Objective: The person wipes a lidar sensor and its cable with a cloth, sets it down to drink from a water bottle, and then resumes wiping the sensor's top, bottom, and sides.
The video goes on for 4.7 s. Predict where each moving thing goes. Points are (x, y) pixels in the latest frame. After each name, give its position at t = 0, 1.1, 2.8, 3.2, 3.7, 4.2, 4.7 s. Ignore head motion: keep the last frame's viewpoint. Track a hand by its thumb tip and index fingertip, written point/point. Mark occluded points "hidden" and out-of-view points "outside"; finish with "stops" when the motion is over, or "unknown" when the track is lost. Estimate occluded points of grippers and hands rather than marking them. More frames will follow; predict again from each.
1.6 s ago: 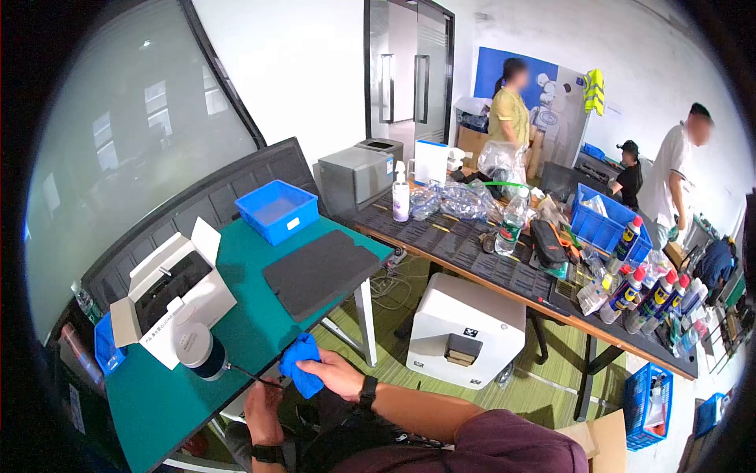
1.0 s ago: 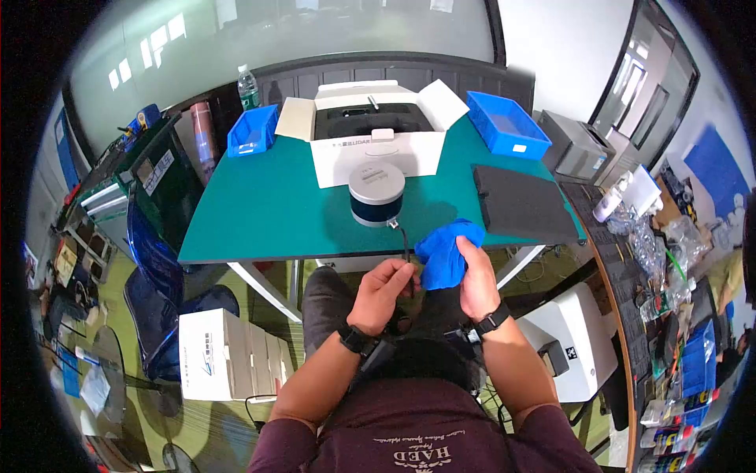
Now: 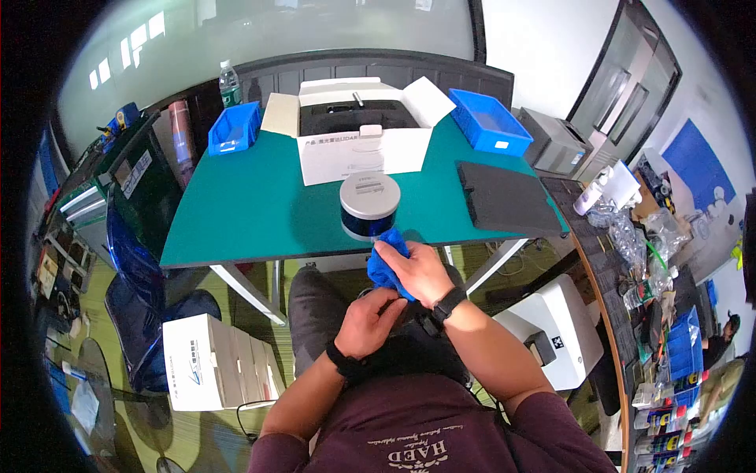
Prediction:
cylindrical lidar sensor: (370, 206) (376, 211) hidden hidden hidden hidden (374, 181)
blue cleaning cloth: (387, 263) (378, 266) (405, 271) (407, 271) (436, 274) (468, 278) (503, 282)
black sensor cable: (397, 294) hidden hidden hidden hidden hidden (442, 244)
left hand: (401, 305)/(399, 301) (369, 246)/(406, 210) (388, 238)/(405, 213) (394, 235)/(405, 221) unknown
right hand: (383, 243)/(391, 255) (370, 250)/(382, 261) (403, 237)/(384, 247) (396, 237)/(387, 242) unknown

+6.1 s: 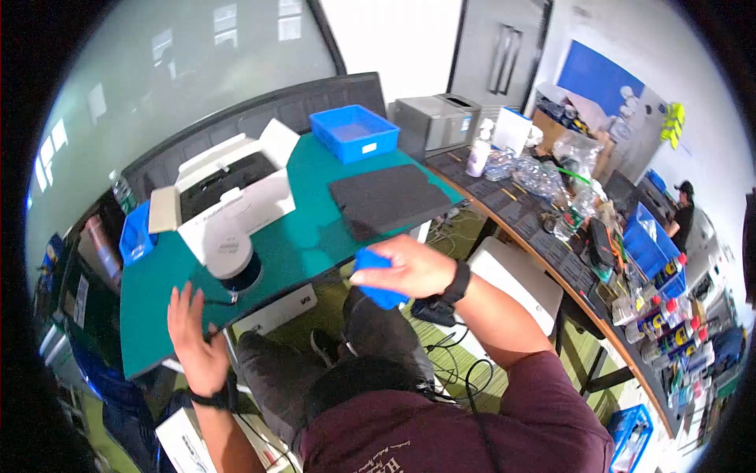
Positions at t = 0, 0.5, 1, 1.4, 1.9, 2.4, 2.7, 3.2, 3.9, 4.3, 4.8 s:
blue cleaning cloth: (378, 278) (332, 342) (410, 274) (420, 261) (348, 281) (364, 292) (355, 322) (349, 324) (328, 321) (330, 307) (367, 339)
black sensor cable: (216, 303) (248, 329) (262, 298) (277, 282) (319, 291) (270, 293) (263, 326) (278, 350) (231, 358) (305, 356) (260, 355)
left hand: (209, 331)/(201, 295) (294, 352)/(277, 354) (137, 325)/(144, 337) (163, 329)/(168, 336) (324, 302)/(315, 285) (213, 301)/(207, 294) (212, 335)/(204, 328) (237, 372)/(231, 368) (308, 347)/(294, 326) (294, 355)/(287, 349) (192, 362)/(189, 358)
right hand: (352, 283)/(374, 287) (323, 356)/(340, 329) (391, 273)/(403, 281) (406, 246)/(407, 259) (323, 285)/(340, 289) (340, 295)/(359, 305) (344, 330)/(351, 330) (352, 334)/(338, 316) (323, 311)/(316, 307) (340, 302)/(327, 293) (355, 321)/(356, 321)

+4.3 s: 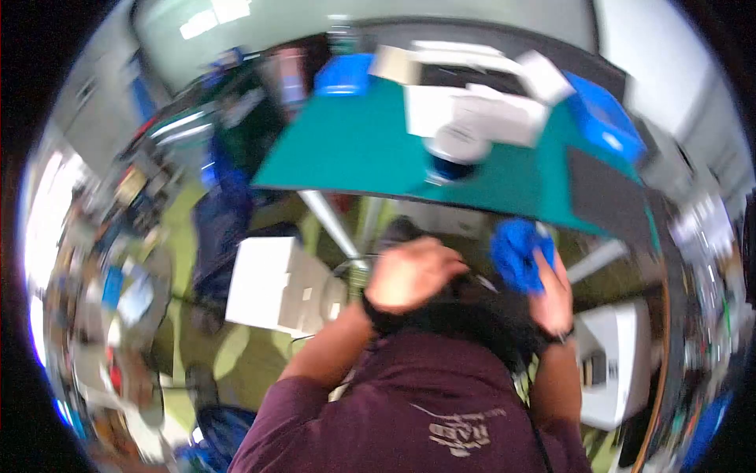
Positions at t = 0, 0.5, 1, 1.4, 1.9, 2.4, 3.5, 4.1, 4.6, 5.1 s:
blue cleaning cloth: (520, 254) (526, 306) (523, 239) (463, 291) (461, 118) (444, 129) (437, 143) (426, 152) (455, 144) (485, 170)
black sensor cable: (467, 279) (429, 249) (387, 216) (427, 271) (420, 281) (344, 301) (345, 298) (348, 295) (350, 292) (413, 273)
left hand: (458, 272)/(455, 262) (358, 210)/(356, 205) (373, 219)/(370, 213) (434, 274)/(435, 267) (432, 287)/(428, 277) (435, 294)/(429, 289) (435, 295)/(431, 290) (430, 295)/(428, 290) (428, 296)/(425, 288) (436, 279)/(433, 264)
right hand: (534, 258)/(524, 241) (531, 283)/(529, 284) (552, 236)/(532, 211) (450, 285)/(453, 261) (458, 137)/(460, 110) (428, 112)/(442, 109) (432, 150)/(437, 118) (432, 166)/(430, 148) (441, 173)/(468, 122) (480, 187)/(494, 174)

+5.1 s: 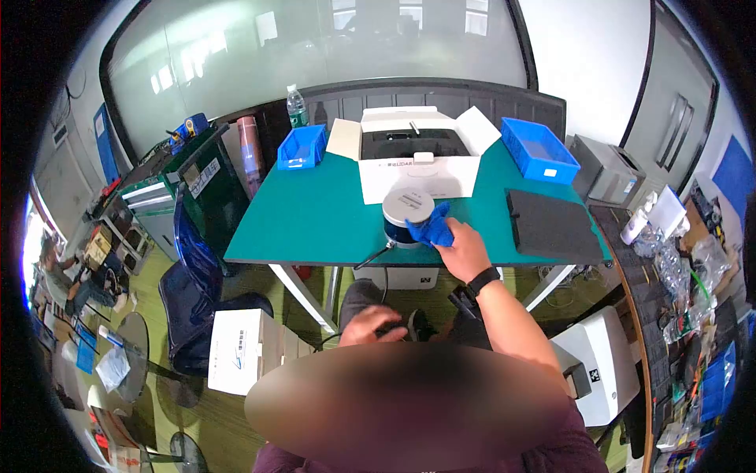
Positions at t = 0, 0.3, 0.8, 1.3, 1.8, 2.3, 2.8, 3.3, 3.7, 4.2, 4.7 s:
cylindrical lidar sensor: (406, 216) (406, 216) (394, 208) (403, 226) (389, 214) (418, 285) (407, 246) (414, 224) (429, 239) (430, 235) (407, 206)
blue cleaning cloth: (432, 227) (456, 210) (455, 216) (473, 233) (475, 234) (453, 245) (443, 262) (455, 249) (464, 238) (469, 236) (490, 237)
black sensor cable: (380, 329) (388, 285) hidden hidden hidden hidden hidden hidden hidden hidden hidden
left hand: (402, 331)/(397, 318) (398, 239)/(378, 202) (411, 206)/(391, 182) (402, 222)/(427, 207) (388, 222)/(422, 206) (409, 256)/(427, 237) (369, 229)/(391, 217) (429, 242)/(395, 203) (444, 260)/(422, 216) (445, 256)/(424, 214) (424, 226)/(400, 186)
right hand: (430, 243)/(440, 229) (447, 223)/(451, 218) (451, 221)/(458, 202) (485, 232)/(480, 196) (455, 256)/(494, 206) (458, 236)/(432, 233) (447, 260)/(421, 245) (475, 242)/(456, 214) (480, 216)/(447, 201) (481, 219)/(459, 209) (505, 213)/(489, 207)

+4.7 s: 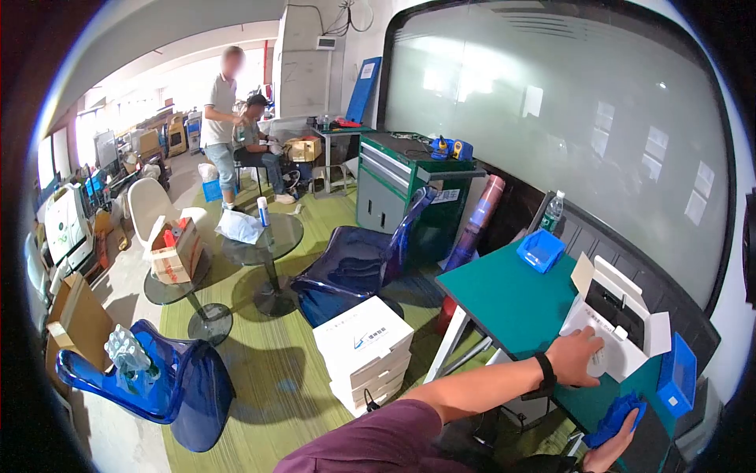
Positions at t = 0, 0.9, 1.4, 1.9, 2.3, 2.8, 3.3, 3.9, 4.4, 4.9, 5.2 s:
cylindrical lidar sensor: (594, 361) (586, 380) (586, 380) (586, 380) (586, 380) (586, 380) (586, 380) (593, 384) (589, 378) (585, 396) (590, 384)
blue cleaning cloth: (615, 420) hidden hidden (591, 365) (581, 362) (593, 352) (612, 384) (606, 395) (619, 405) (616, 420) (615, 420)
black sensor cable: hidden (542, 394) (551, 395) (550, 409) (547, 415) (547, 414) (553, 411) (560, 420) (561, 417) hidden hidden
left hand: (591, 382)/(599, 344) (551, 369)/(554, 355) (552, 384)/(549, 379) (557, 413)/(555, 404) (550, 421)/(544, 419) (546, 423)/(541, 425) (550, 413)/(548, 401) (586, 398)/(603, 355) (591, 360)/(596, 350) (582, 375)/(591, 377) (580, 371)/(591, 373)

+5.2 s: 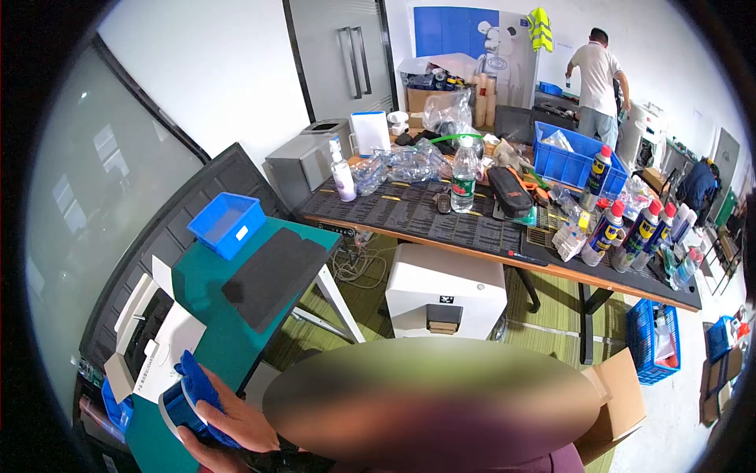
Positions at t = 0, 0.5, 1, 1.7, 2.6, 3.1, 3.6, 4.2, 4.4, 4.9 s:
cylindrical lidar sensor: (185, 412) (206, 430) (168, 440) (146, 431) (143, 445) (154, 450) (151, 449) (168, 441) (167, 443) (156, 448)
blue cleaning cloth: (203, 394) (199, 420) (222, 398) (227, 422) (226, 401) (193, 391) (197, 390) (207, 374) (223, 390) (202, 388)
black sensor cable: hidden hidden (240, 472) hidden (220, 450) outside outside (253, 454) (257, 444) (268, 419)
left hand: (175, 429)/(182, 398) (193, 443)/(194, 411) (176, 431)/(196, 400) (198, 418)/(152, 417) (160, 434)/(146, 429) (171, 441)/(178, 410) (181, 435)/(173, 410) (228, 430)/(181, 409) (216, 421)/(182, 410) (212, 427)/(176, 411)
right hand: (201, 401)/(194, 367) (187, 408)/(178, 397) (207, 373)/(193, 391) (217, 392)/(202, 407) (225, 413)/(215, 404) (196, 392)/(191, 390) (198, 387)/(185, 392) (208, 372)/(197, 392) (212, 380)/(201, 397) (212, 388)/(191, 386)

